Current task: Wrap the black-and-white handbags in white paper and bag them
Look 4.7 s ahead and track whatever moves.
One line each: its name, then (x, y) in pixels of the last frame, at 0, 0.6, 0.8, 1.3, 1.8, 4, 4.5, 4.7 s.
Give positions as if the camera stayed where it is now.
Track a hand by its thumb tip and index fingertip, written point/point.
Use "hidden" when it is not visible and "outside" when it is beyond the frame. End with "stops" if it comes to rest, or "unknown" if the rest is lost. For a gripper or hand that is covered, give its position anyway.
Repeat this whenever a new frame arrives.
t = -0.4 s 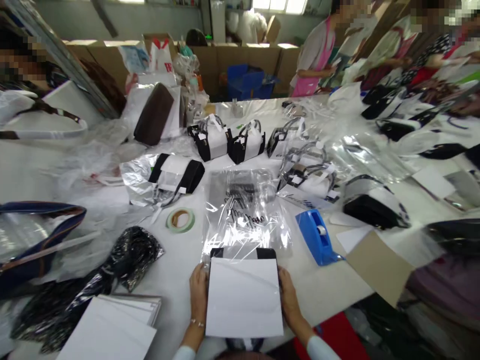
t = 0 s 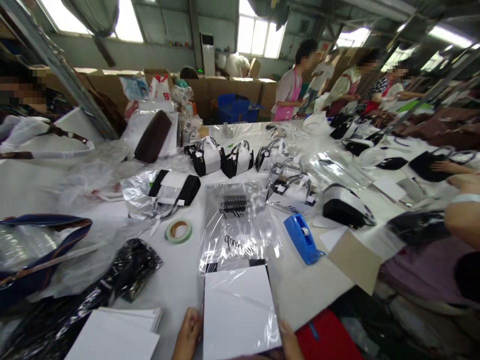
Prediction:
black handbag with white wrap: (236, 270) (241, 317) (233, 258) (244, 254) (246, 246) (263, 143) stops
white paper sheet: (240, 311) (232, 284) (241, 274) (246, 280) (251, 266) hidden hidden hidden
clear printed plastic bag: (240, 265) (236, 284) (242, 251) (247, 252) (246, 251) (264, 141) stops
left hand: (203, 316)/(197, 326) (202, 311)/(203, 328) (191, 273)/(189, 287) (197, 247)/(187, 266) (220, 218)/(214, 236) (231, 232)/(227, 228) (236, 240)/(232, 238) (236, 238)/(232, 238)
right hand: (271, 317)/(269, 327) (276, 288)/(280, 295) (288, 240)/(292, 251) (311, 234)/(308, 235) (273, 281)/(259, 219) (270, 132)/(265, 133) (244, 146)/(237, 142) unknown

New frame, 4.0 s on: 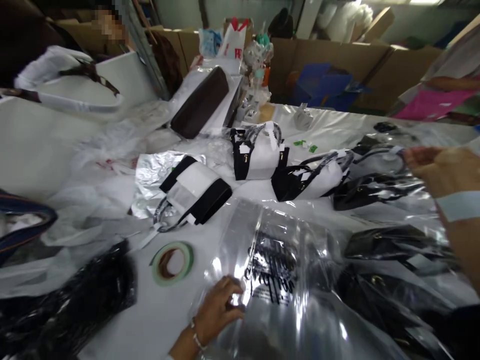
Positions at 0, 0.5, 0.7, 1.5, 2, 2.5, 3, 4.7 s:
black handbag with white wrap: (311, 180) (311, 180) (309, 199) outside outside outside outside outside
left hand: (245, 316)/(243, 299) (249, 329)/(244, 318) (251, 325)/(243, 319) outside/(215, 354) (215, 332)/(213, 330) outside/(112, 350) outside outside
right hand: (434, 145)/(418, 145) (342, 161)/(329, 147) unknown

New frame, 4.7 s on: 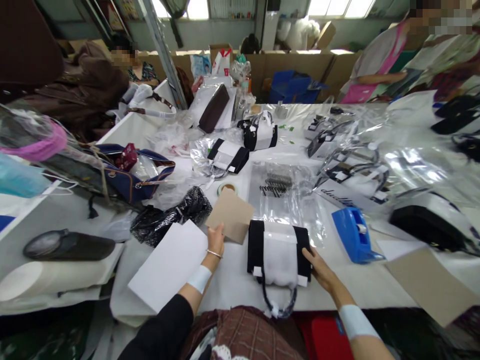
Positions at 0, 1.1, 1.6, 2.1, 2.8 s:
black handbag with white wrap: (279, 253) (310, 276) (286, 279) (272, 265) (262, 256)
white sheet with brown back: (230, 215) (249, 239) (248, 264) (245, 299) hidden
left hand: (225, 222)/(222, 219) (245, 250)/(242, 245) unknown
right hand: (302, 246)/(300, 241) (333, 279)/(332, 280) (308, 276)/(302, 275) (290, 262)/(288, 266) (258, 254)/(257, 250)

